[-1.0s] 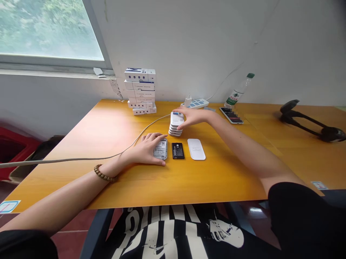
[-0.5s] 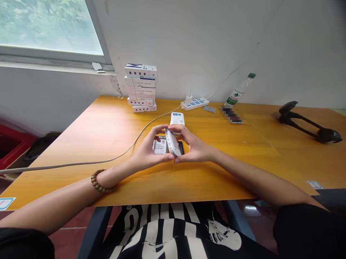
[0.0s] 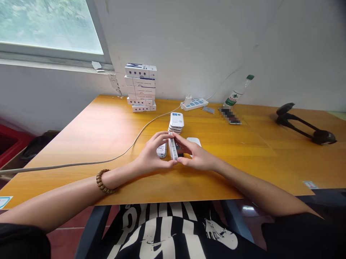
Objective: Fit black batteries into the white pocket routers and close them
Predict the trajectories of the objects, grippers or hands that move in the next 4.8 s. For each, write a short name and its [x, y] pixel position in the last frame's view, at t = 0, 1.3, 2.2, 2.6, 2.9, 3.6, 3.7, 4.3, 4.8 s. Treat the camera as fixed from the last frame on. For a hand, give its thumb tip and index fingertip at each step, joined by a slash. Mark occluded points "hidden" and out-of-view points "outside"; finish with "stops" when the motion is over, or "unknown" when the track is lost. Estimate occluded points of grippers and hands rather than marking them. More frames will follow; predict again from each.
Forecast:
white pocket router: [162, 150] [162, 150] [162, 150] [162, 150] [162, 150] [161, 148] [160, 147] [160, 141] [160, 142]
white router back cover: [195, 142] [195, 142] [195, 142] [195, 142] [195, 142] [196, 150] [196, 150] [196, 143] hidden
white pocket router: [172, 147] [176, 156] [174, 160] [178, 179] [180, 182] stops
white router back cover: [175, 147] [187, 154] [196, 157] [201, 141] [198, 145] [196, 148] [196, 148] [196, 141] [198, 138]
left hand: [176, 160]/[175, 138] [176, 174]/[178, 151] [174, 183]/[177, 152] [171, 198]/[184, 169] [170, 197]/[186, 168] [163, 161]/[167, 140] [162, 161]/[167, 140] [163, 153]/[163, 132] [163, 153]/[164, 133]
right hand: [176, 161]/[170, 131] [176, 172]/[171, 137] [186, 159]/[174, 144] [199, 138]/[192, 133] [196, 141]/[190, 137] [196, 162]/[184, 141] [196, 162]/[184, 140] [195, 153]/[184, 132] [177, 155]/[172, 145]

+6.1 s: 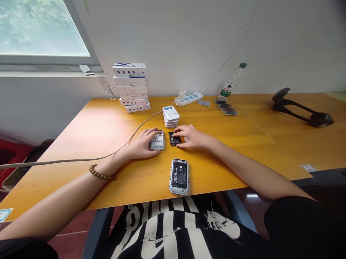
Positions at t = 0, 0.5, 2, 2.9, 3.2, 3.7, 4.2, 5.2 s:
white pocket router: [180, 177] [180, 177] [180, 167] [180, 169] [180, 168] [179, 170] [179, 171] [157, 138]
white router back cover: [187, 136] [189, 136] [189, 144] stops
black battery: [180, 175] [180, 175] [180, 165] [180, 168] [182, 169] [177, 133] [176, 138] [176, 138]
left hand: [158, 151]/[163, 133] [174, 192]/[184, 154] [177, 189]/[178, 144] [177, 190]/[178, 142] [177, 189]/[179, 145] [173, 189]/[182, 163] [175, 194]/[183, 168] [155, 151]/[158, 128]
right hand: [176, 146]/[170, 139] [193, 149]/[182, 127] [184, 153]/[184, 151] [173, 161]/[183, 155] [187, 175]/[188, 164] [176, 130]/[178, 126] [174, 145]/[169, 132] [175, 147]/[167, 133]

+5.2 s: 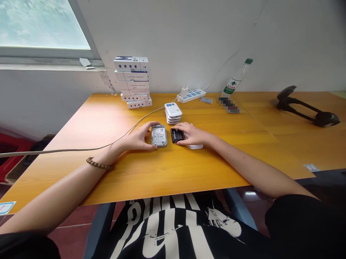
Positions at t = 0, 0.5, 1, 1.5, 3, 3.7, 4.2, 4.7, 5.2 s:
white pocket router: [173, 109] [173, 109] [172, 109] [172, 110] [168, 144] [170, 151] [170, 148] [173, 156] [177, 168]
white router back cover: hidden hidden hidden hidden [169, 144] [172, 151] [172, 148] [177, 156] [201, 126]
left hand: [156, 148]/[160, 124] [157, 148]/[160, 126] [157, 148]/[160, 126] [158, 148]/[160, 124] [173, 162]/[170, 135] [175, 167]/[170, 145] [174, 166]/[172, 140] [173, 178]/[177, 142] [172, 189]/[183, 162]
right hand: [177, 144]/[169, 130] [177, 144]/[169, 128] [177, 119]/[171, 107] [175, 121]/[163, 104] [174, 161]/[164, 128] [175, 168]/[168, 133] [172, 158]/[168, 128] [172, 158]/[165, 144] [192, 124]/[192, 119]

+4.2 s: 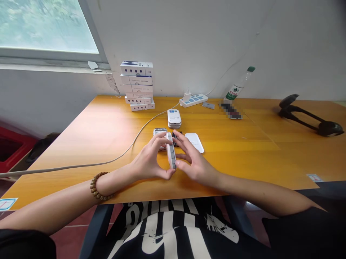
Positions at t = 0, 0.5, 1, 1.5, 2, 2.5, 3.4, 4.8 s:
white pocket router: [171, 151] [174, 160] [177, 171] [180, 172] stops
white router back cover: [174, 151] [178, 160] [202, 130] [196, 140] [194, 142] [194, 141] [195, 135] [196, 133]
left hand: [174, 170]/[173, 143] [173, 181]/[178, 145] [172, 193]/[183, 166] [171, 190]/[181, 174] [174, 193]/[182, 171] [176, 195]/[184, 165] [177, 192]/[183, 157] [178, 191]/[181, 156]
right hand: [173, 161]/[170, 131] [172, 161]/[166, 147] [193, 128]/[194, 123] [193, 133]/[192, 132] [196, 156]/[184, 132] [198, 152]/[185, 131] [190, 145]/[186, 130] [187, 173]/[188, 165]

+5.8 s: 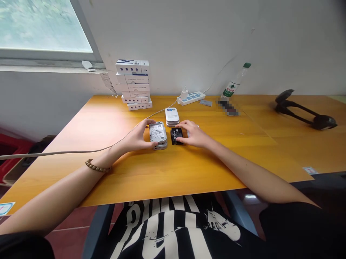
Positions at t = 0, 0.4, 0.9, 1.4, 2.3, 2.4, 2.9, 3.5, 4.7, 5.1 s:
white pocket router: [172, 114] [172, 114] [172, 114] [172, 114] [172, 114] [171, 124] [171, 142] [175, 157] [175, 161] [176, 162]
white router back cover: hidden hidden hidden hidden hidden hidden [174, 142] [177, 156] [178, 160] [182, 163]
left hand: [157, 143]/[156, 124] [158, 146]/[157, 125] [158, 148]/[158, 125] [158, 149]/[158, 125] [163, 141]/[159, 124] [166, 147]/[159, 123] [173, 158]/[171, 129] [176, 171]/[178, 138] [179, 179]/[177, 143] [179, 180]/[175, 142]
right hand: [177, 139]/[175, 129] [177, 145]/[171, 130] [177, 145]/[171, 130] [177, 141]/[172, 126] [170, 128]/[166, 105] [170, 141]/[167, 113] [169, 164]/[175, 141] [180, 169]/[173, 149] [179, 176]/[162, 151] [183, 172]/[169, 142]

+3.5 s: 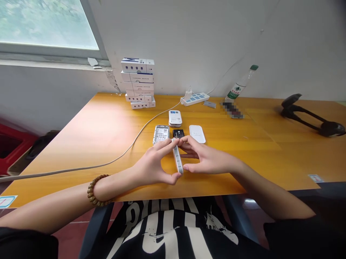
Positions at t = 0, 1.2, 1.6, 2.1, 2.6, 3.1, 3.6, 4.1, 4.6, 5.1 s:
white pocket router: [177, 158] [177, 162] [177, 163] [179, 168] [179, 172] stops
white router back cover: [180, 157] [180, 161] [183, 164] [188, 167] [198, 137] [196, 133] stops
left hand: [177, 172]/[181, 139] [180, 180]/[179, 144] [179, 181]/[177, 143] [180, 189]/[183, 148] [178, 194]/[186, 152] [178, 195]/[188, 153] [161, 152]/[163, 122] [162, 151]/[162, 123] [161, 145]/[157, 119] [161, 147]/[156, 118]
right hand: [182, 171]/[176, 150] [180, 178]/[164, 151] [184, 173]/[171, 143] [195, 189]/[180, 150] [199, 152]/[189, 127] [199, 146]/[190, 121] [199, 146]/[188, 122] [200, 147]/[189, 123] [200, 144]/[190, 122] [199, 145]/[192, 119]

